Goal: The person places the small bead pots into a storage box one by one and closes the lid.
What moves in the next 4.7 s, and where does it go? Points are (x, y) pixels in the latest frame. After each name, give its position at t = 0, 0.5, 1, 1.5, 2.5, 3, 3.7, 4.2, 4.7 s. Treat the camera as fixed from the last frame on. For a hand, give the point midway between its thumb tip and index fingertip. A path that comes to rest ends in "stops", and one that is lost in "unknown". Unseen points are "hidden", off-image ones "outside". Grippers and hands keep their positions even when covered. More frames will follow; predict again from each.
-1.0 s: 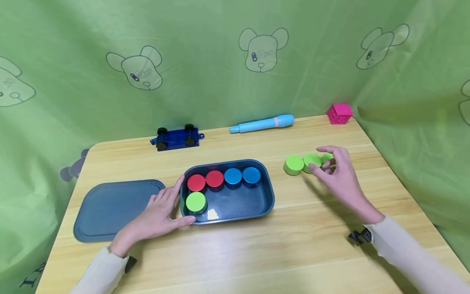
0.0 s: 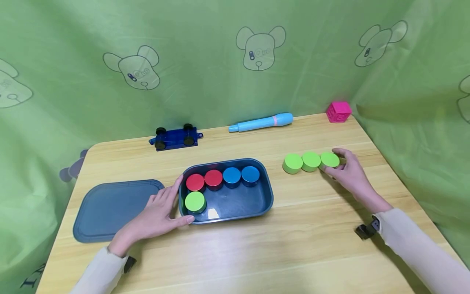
green-lidded bead pot: (330, 162) (332, 162) (334, 156) (310, 157) (234, 196) (221, 202) (214, 198) stops
right hand: (338, 158) (340, 160) (341, 153) (319, 155) (247, 198) (233, 205) (234, 198) (250, 186) (274, 173)

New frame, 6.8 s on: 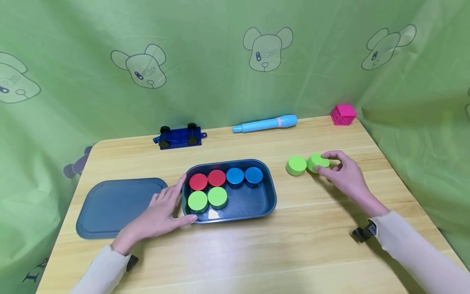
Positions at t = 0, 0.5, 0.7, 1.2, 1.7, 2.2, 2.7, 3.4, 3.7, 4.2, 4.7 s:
green-lidded bead pot: (318, 163) (314, 160) (306, 161) (281, 171) (249, 188) (238, 195) stops
right hand: (328, 161) (326, 159) (319, 161) (295, 174) (262, 192) (251, 200) (256, 194) (291, 167) (305, 161) (306, 166) (306, 166)

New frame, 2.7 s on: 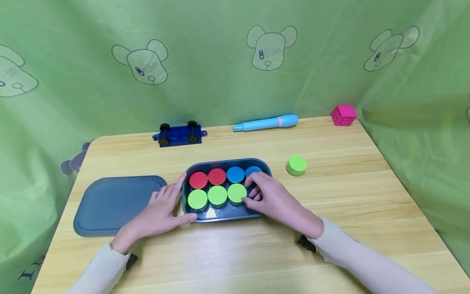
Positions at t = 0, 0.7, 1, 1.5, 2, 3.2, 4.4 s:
green-lidded bead pot: (297, 165) (297, 165) (297, 165) (296, 166) (295, 166) (266, 184) (258, 192)
right hand: (256, 194) (292, 167) (306, 161) (306, 165) (306, 166) (278, 186) (269, 196)

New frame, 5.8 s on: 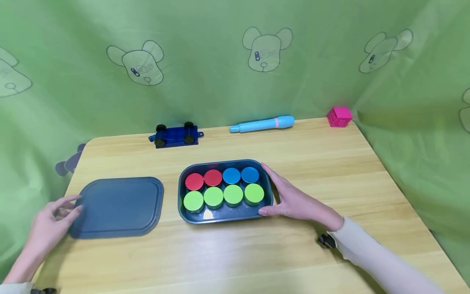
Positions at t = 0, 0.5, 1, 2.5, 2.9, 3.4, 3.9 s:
dark blue box lid: (117, 207) (118, 205) (116, 204) (192, 182) (211, 179) (219, 166) (225, 186)
left hand: (95, 201) (93, 207) (86, 205) (157, 179) (175, 175) (182, 178) (194, 183)
right hand: (271, 185) (271, 185) (272, 185) (245, 171) (264, 169) (282, 169) (277, 174)

